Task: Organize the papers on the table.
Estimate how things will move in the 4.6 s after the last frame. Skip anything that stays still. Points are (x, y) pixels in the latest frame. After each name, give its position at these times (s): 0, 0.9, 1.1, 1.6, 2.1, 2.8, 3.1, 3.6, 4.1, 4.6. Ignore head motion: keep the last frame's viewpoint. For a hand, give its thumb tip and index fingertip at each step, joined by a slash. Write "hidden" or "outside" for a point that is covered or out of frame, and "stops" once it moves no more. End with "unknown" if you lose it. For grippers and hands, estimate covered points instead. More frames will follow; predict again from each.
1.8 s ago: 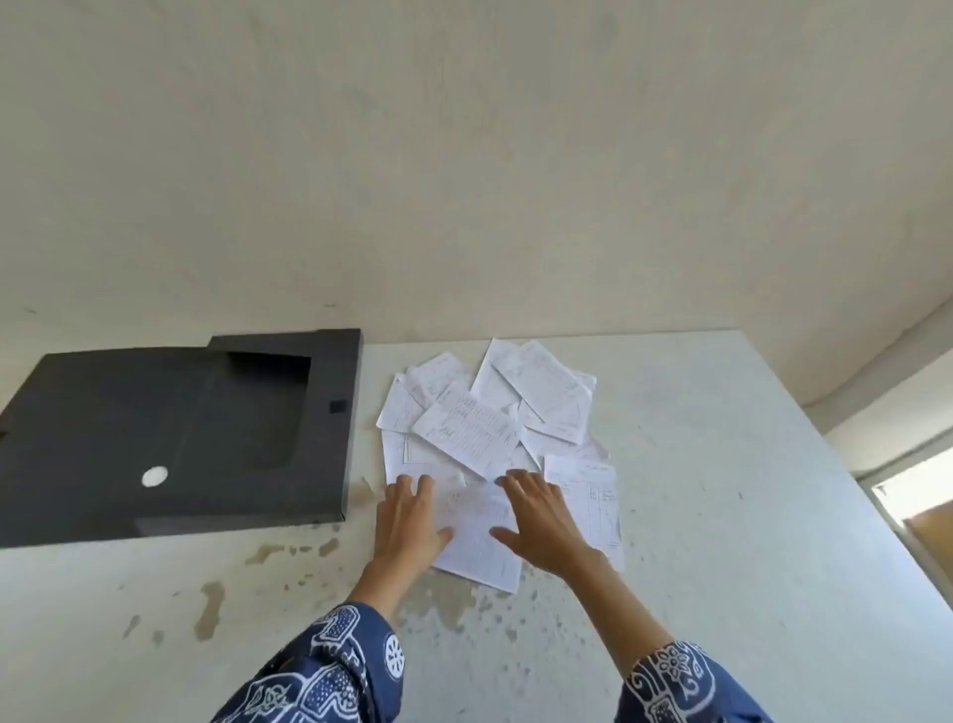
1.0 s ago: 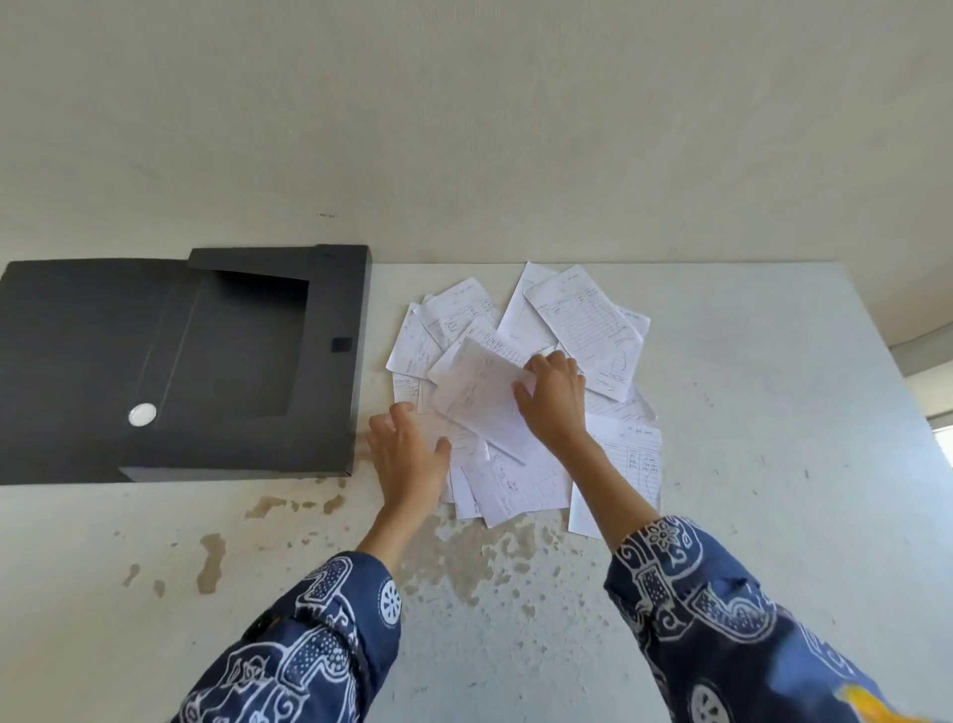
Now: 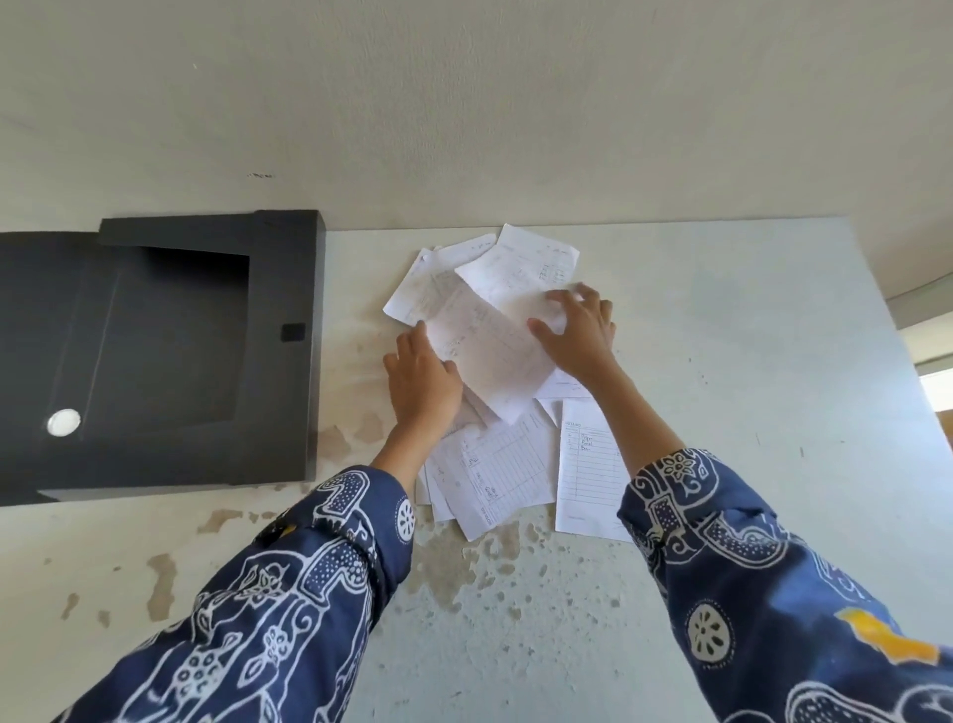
stack of white paper receipts: (499, 370) (498, 380) (494, 385) (505, 401) (496, 395) (493, 388) (494, 388) (494, 384) (496, 379) (483, 375)
left hand: (440, 357)/(415, 316) (455, 358)/(417, 297) (448, 356)/(419, 303) (446, 375)/(416, 324) (472, 501)/(415, 444) (391, 429)/(377, 410) (434, 472)/(387, 447) (443, 452)/(435, 449) (440, 468)/(428, 452) (360, 398)/(385, 376)
right hand: (532, 320)/(548, 295) (544, 322)/(545, 305) (566, 402)/(590, 369) (611, 466)/(625, 462) (542, 343)/(547, 335) (444, 444)/(442, 429) (467, 432)/(462, 419) (470, 446)/(474, 434) (556, 339)/(560, 339) (546, 360)/(554, 340)

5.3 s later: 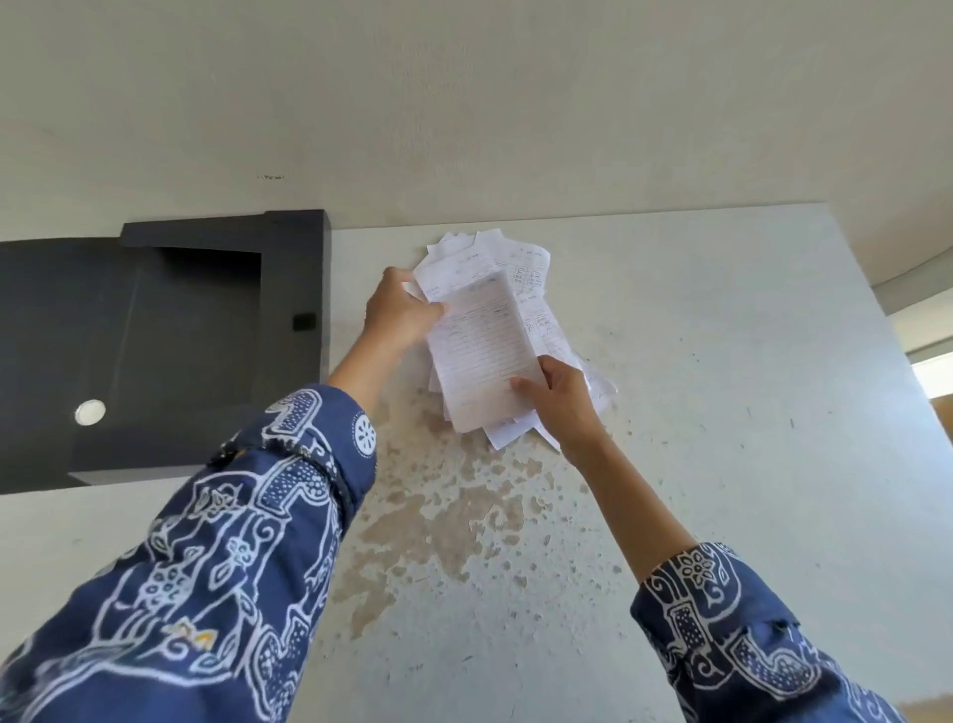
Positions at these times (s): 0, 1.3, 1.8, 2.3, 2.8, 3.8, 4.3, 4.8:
stack of white paper receipts: (491, 340) (485, 343) (477, 339) (473, 342) (475, 339) (510, 352) (480, 374) (490, 347)
left hand: (445, 306)/(421, 287) (466, 351)/(445, 328) (426, 304)/(408, 284) (444, 297)/(429, 279) (449, 320)/(432, 268) (453, 353)/(420, 335) (452, 375)/(439, 370) (459, 351)/(437, 333)
right hand: (520, 382)/(520, 387) (512, 331)/(513, 323) (522, 291)/(543, 272) (509, 276)/(508, 273) (498, 283)/(503, 275) (551, 313)/(552, 304) (509, 364)/(528, 348) (513, 350)/(526, 342)

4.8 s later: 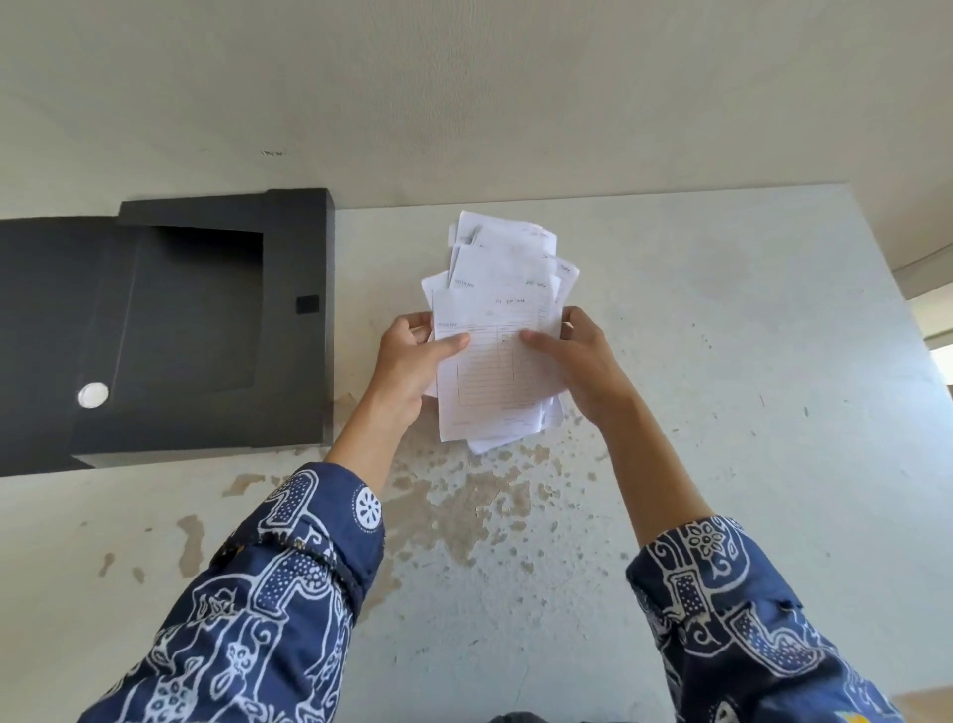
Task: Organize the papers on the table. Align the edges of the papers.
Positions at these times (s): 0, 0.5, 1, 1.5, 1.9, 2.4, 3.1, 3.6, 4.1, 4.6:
stack of white paper receipts: (499, 331) (512, 332) (512, 340) (508, 349) (505, 350) (521, 351) (492, 340) (494, 326) (467, 285) (514, 322)
left hand: (467, 335)/(444, 317) (478, 326)/(461, 311) (435, 319)/(456, 331) (468, 301)/(418, 280) (478, 338)/(454, 307) (493, 360)/(495, 327) (465, 318)/(459, 305) (461, 323)/(462, 310) (456, 317)/(442, 297) (417, 261)/(389, 226)
right hand: (522, 334)/(536, 326) (535, 339)/(542, 312) (548, 365)/(532, 302) (536, 378)/(525, 305) (536, 353)/(537, 303) (580, 273)/(558, 278) (529, 347)/(523, 327) (534, 339)/(526, 335) (552, 331)/(519, 304) (562, 350)/(551, 327)

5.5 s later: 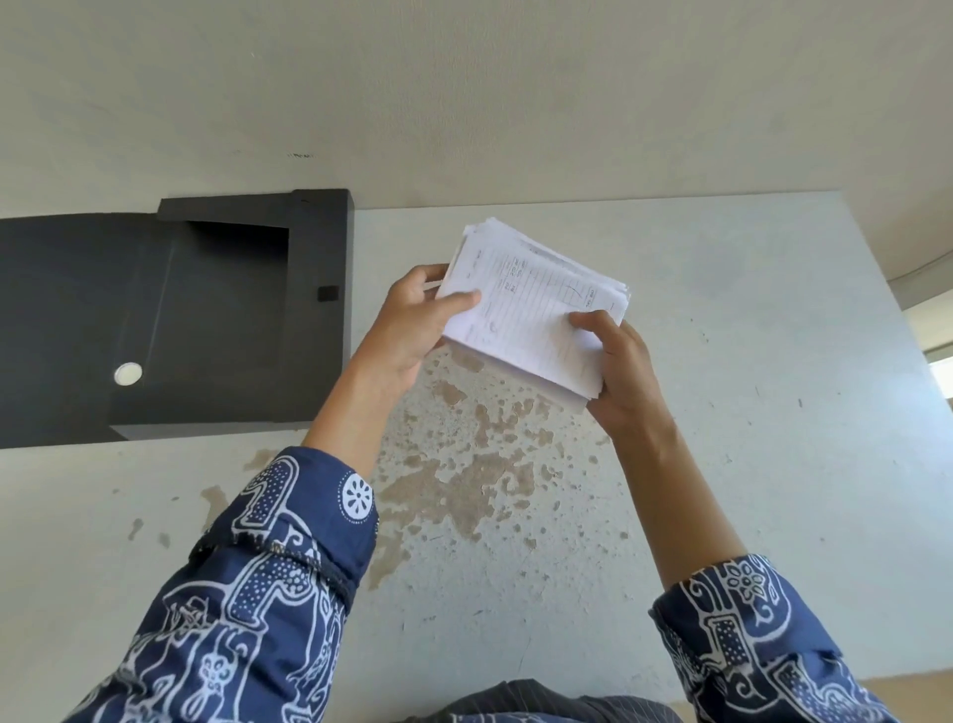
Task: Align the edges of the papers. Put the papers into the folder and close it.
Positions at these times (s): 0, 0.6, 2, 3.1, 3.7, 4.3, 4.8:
stack of white paper receipts: (533, 310) (514, 334) (503, 282) (503, 275) (494, 253) (490, 340) (351, 363)
left hand: (477, 297)/(467, 273) (487, 305)/(486, 287) (476, 286)/(463, 254) (476, 276)/(473, 250) (461, 281)/(459, 267) (459, 361)/(448, 328) (332, 388)/(320, 345)
right hand: (569, 320)/(563, 300) (563, 289)/(546, 287) (539, 302)/(537, 280) (540, 303)/(529, 263) (533, 297)/(528, 287) (544, 364)/(525, 332) (426, 379)/(422, 342)

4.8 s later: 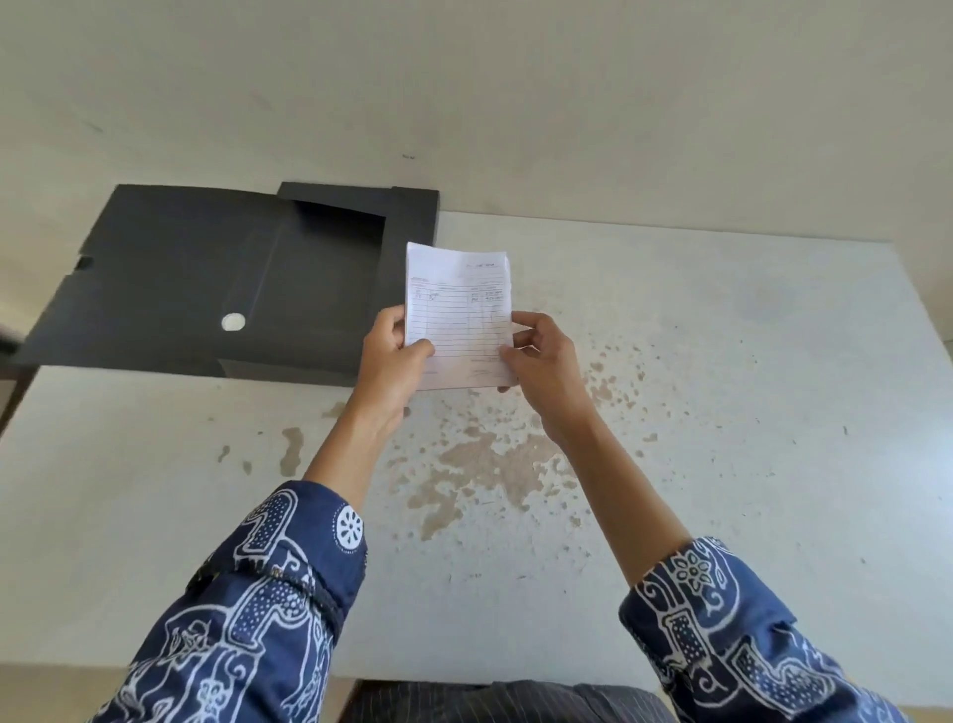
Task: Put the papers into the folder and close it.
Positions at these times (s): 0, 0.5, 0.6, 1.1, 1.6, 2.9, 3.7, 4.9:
stack of white paper receipts: (459, 316) (308, 257) (298, 250) (346, 265) (356, 269) (345, 279) (345, 279) hidden
black box folder: (331, 283) (331, 283) (331, 283) (331, 283) (331, 283) (331, 283) (339, 290) (369, 293)
left hand: (429, 343)/(421, 307) (289, 282)/(292, 254) (281, 274)/(284, 248) (336, 291)/(337, 268) (350, 284)/(353, 268) (54, 334)/outside (161, 310)/(148, 269) (303, 363)/(298, 307)
right hand: (509, 348)/(508, 317) (388, 301)/(397, 284) (391, 299)/(402, 278) (393, 303)/(420, 271) (392, 302)/(419, 272) (256, 413)/(276, 361) (228, 322)/(247, 310) (377, 309)/(415, 273)

